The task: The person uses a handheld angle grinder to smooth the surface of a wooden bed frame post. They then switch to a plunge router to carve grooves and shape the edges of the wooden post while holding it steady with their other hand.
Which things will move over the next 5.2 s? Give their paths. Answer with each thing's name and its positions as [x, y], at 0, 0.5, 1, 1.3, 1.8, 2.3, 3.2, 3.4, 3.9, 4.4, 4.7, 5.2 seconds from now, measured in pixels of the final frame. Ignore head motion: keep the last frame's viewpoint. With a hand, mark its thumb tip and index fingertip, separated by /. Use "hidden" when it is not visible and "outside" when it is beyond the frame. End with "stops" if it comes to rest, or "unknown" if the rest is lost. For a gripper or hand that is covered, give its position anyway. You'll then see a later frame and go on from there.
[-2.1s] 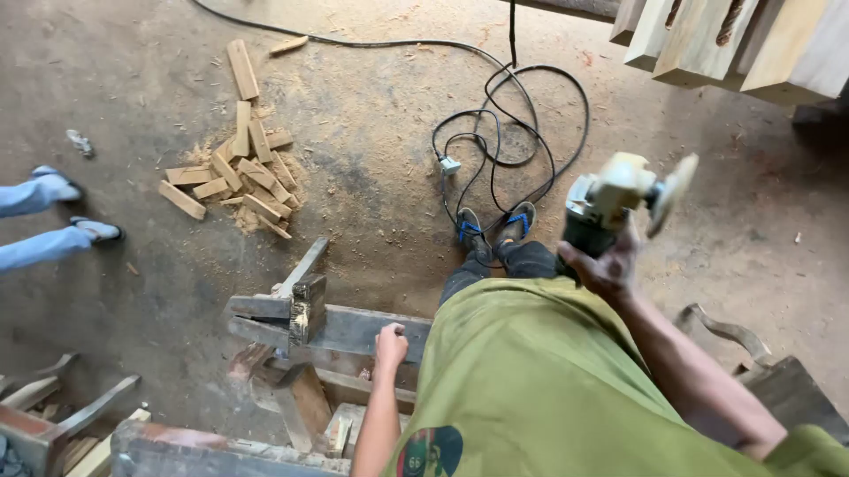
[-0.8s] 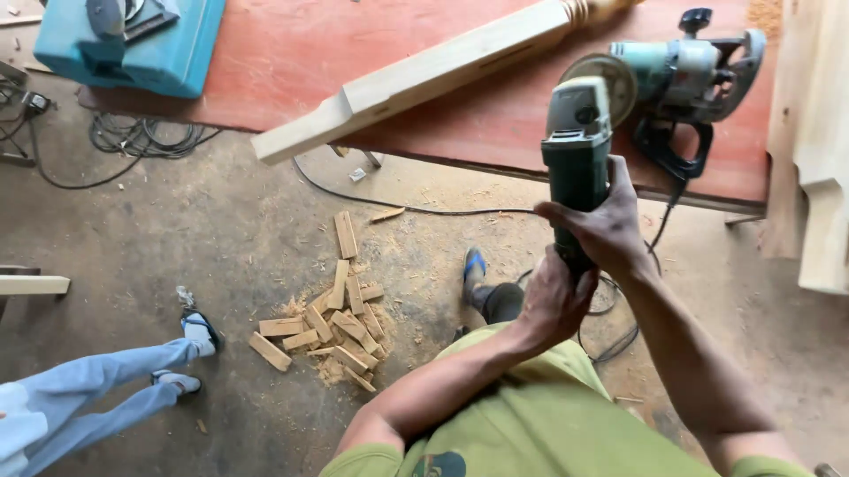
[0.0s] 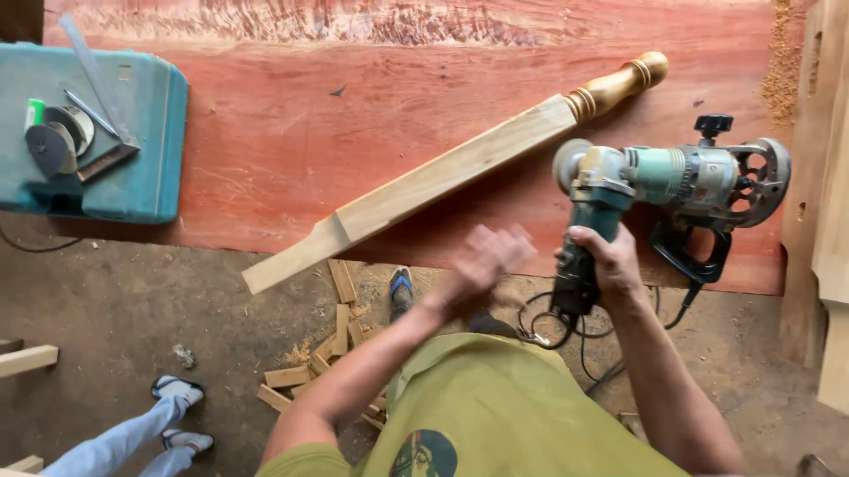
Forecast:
green angle grinder: [593, 223] [532, 256] [507, 259] [499, 271] [418, 278] [446, 287] [464, 258] [487, 245] [493, 240] [425, 265] [465, 245] [490, 232]
wooden bed post with turned end: [458, 166] [421, 192] [410, 222] [415, 230] [462, 198] [419, 220] [392, 237] [393, 236] [389, 234] [394, 229] [388, 229] [388, 226]
left hand: [519, 294]/[520, 242] [347, 221]/[351, 203] [323, 257]/[314, 227] [276, 281]/[250, 259] [305, 278]/[302, 261] [276, 297]/[262, 274] [251, 311]/[227, 291] [250, 312]/[226, 293] [247, 314]/[228, 291] [244, 316]/[228, 291] stops
right hand: [559, 230]/[574, 231] [496, 261]/[517, 259] [472, 277]/[493, 263] [465, 288]/[487, 276] [394, 305]/[418, 280] [423, 315]/[446, 285] [447, 279]/[466, 262] [469, 267]/[486, 252] [471, 260]/[488, 243] [415, 291]/[434, 266] [450, 268]/[469, 249] [470, 250]/[490, 238]

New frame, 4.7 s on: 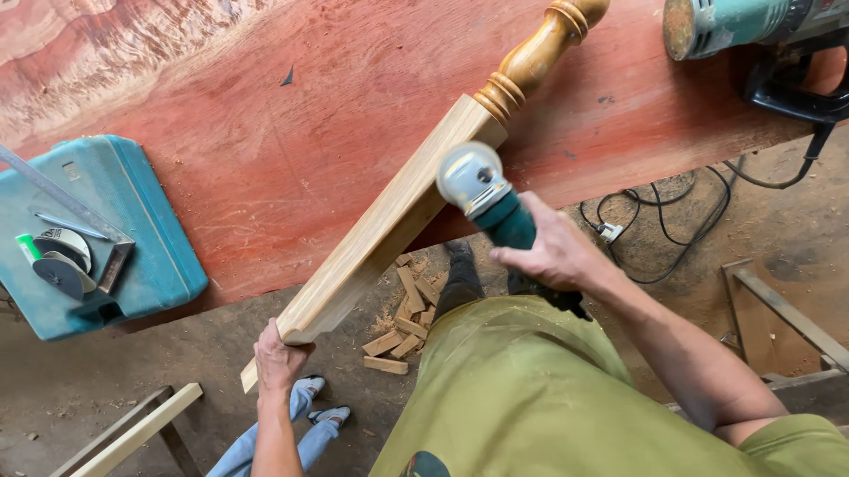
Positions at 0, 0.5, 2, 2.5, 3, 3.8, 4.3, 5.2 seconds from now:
green angle grinder: [501, 217] [525, 189] [495, 195] [444, 242] [538, 156] [492, 230] [549, 190] [582, 169]
right hand: [493, 256]/[508, 218] [509, 224]/[528, 194] [483, 232]/[500, 195] [441, 282]/[452, 235] [512, 193]/[538, 161] [487, 268]/[501, 232] [532, 230]/[551, 191] [557, 204]/[580, 177]

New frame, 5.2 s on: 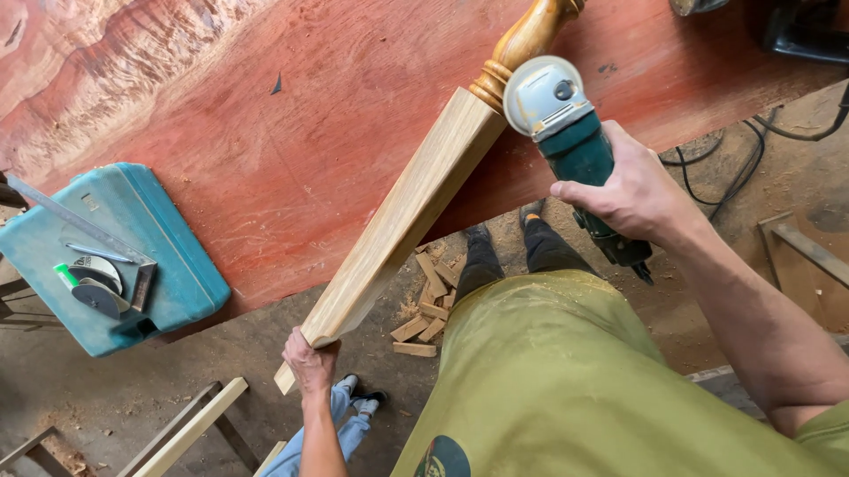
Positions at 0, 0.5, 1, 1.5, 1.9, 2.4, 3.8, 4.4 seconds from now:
green angle grinder: [577, 152] [503, 220] [561, 162] [489, 217] [558, 154] [486, 213] [577, 138] [488, 276]
wooden bed post with turned end: [418, 199] [414, 199] [412, 197] [408, 197] [409, 195] [407, 194] [439, 155] [426, 138]
left hand: [337, 341]/[308, 333] [336, 343]/[308, 333] [334, 345]/[307, 334] [331, 344]/[307, 332] [330, 344]/[308, 333] [329, 345]/[309, 331] [323, 326]/[303, 303] [367, 287]/[328, 288]
right hand: [552, 193]/[576, 161] [500, 260]/[515, 222] [540, 207]/[561, 169] [487, 258]/[499, 217] [536, 195]/[555, 157] [481, 253]/[494, 214] [549, 171]/[572, 131] [478, 306]/[488, 273]

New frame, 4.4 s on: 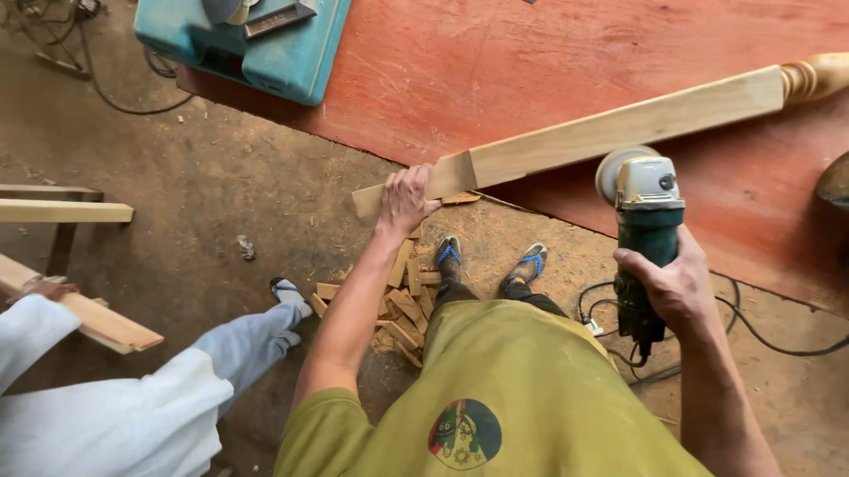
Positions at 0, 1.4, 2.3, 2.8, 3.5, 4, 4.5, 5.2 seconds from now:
green angle grinder: [647, 236] [672, 275] [546, 226] [538, 225] [653, 207] [572, 223] [559, 221] [631, 199]
wooden bed post with turned end: [630, 123] [606, 118] [600, 136] [597, 145] [589, 144] [588, 140] [588, 142] [581, 143]
left hand: [440, 199]/[428, 167] [435, 215]/[406, 186] [409, 221]/[388, 204] [399, 221]/[385, 206] [411, 224]/[389, 201] stops
right hand: [617, 253]/[638, 237] [631, 285]/[655, 279] [528, 250]/[546, 219] [522, 250]/[540, 219] [619, 219]/[640, 209] [551, 246]/[569, 220] [545, 245]/[561, 215] [600, 215]/[626, 206]

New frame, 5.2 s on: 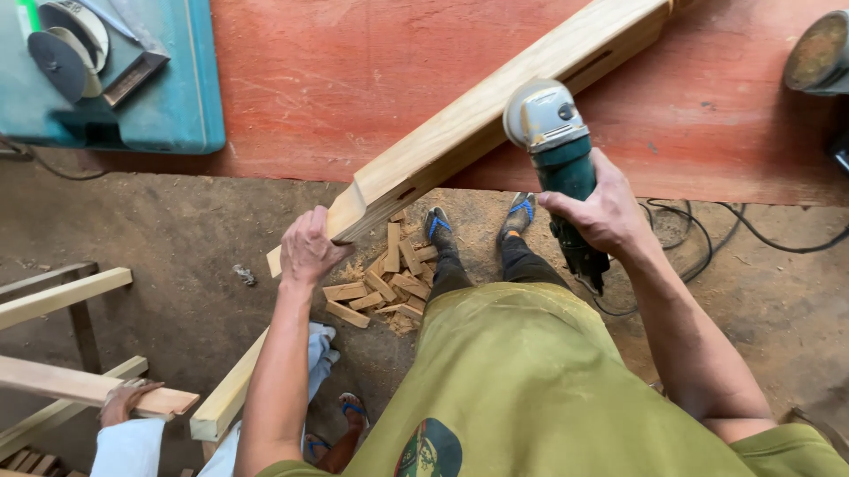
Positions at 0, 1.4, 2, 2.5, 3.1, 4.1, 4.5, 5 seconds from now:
green angle grinder: [564, 168] [465, 207] [470, 201] [475, 200] [533, 167] [632, 131] [688, 96] [717, 83]
wooden bed post with turned end: [511, 99] [510, 95] [508, 93] [509, 90] [488, 100] [479, 120] stops
right hand: [533, 197]/[562, 175] [455, 243]/[470, 200] [459, 236]/[475, 195] [460, 238]/[479, 193] [521, 202]/[537, 162] [628, 166]/[636, 134] [671, 130]/[684, 109] [692, 115]/[710, 96]

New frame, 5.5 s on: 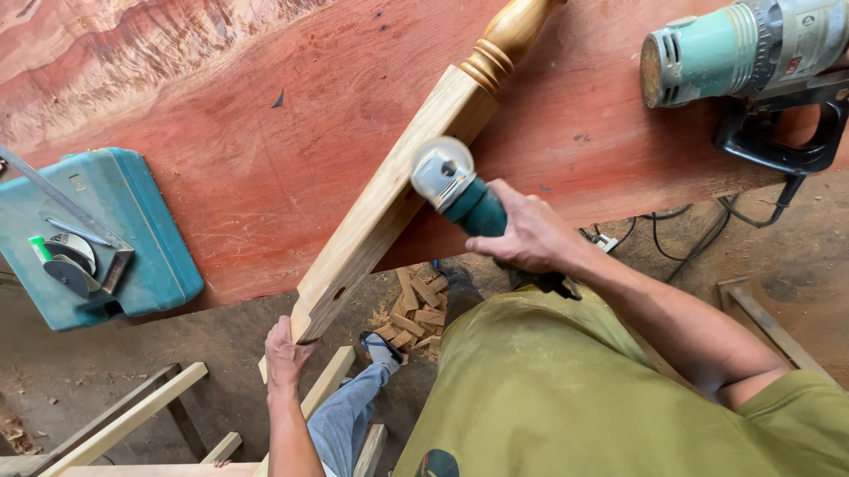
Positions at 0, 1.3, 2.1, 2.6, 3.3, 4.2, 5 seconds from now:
green angle grinder: [474, 208] [471, 194] [566, 175] [447, 270] [403, 330] [424, 337] [353, 356]
wooden bed post with turned end: [401, 182] [396, 181] [438, 160] [409, 192] [409, 192] [423, 201] [421, 201]
left hand: [318, 342]/[292, 334] [320, 342]/[294, 329] [318, 328]/[299, 327] [453, 381]/[436, 363] [311, 371]/[269, 343] [276, 341]/[262, 336] [277, 349]/[265, 342]
right hand: [470, 245]/[485, 206] [463, 233]/[477, 185] [539, 196]/[557, 165] [432, 285]/[445, 268] [387, 355]/[402, 328] [404, 358]/[423, 338] [347, 393]/[362, 344]

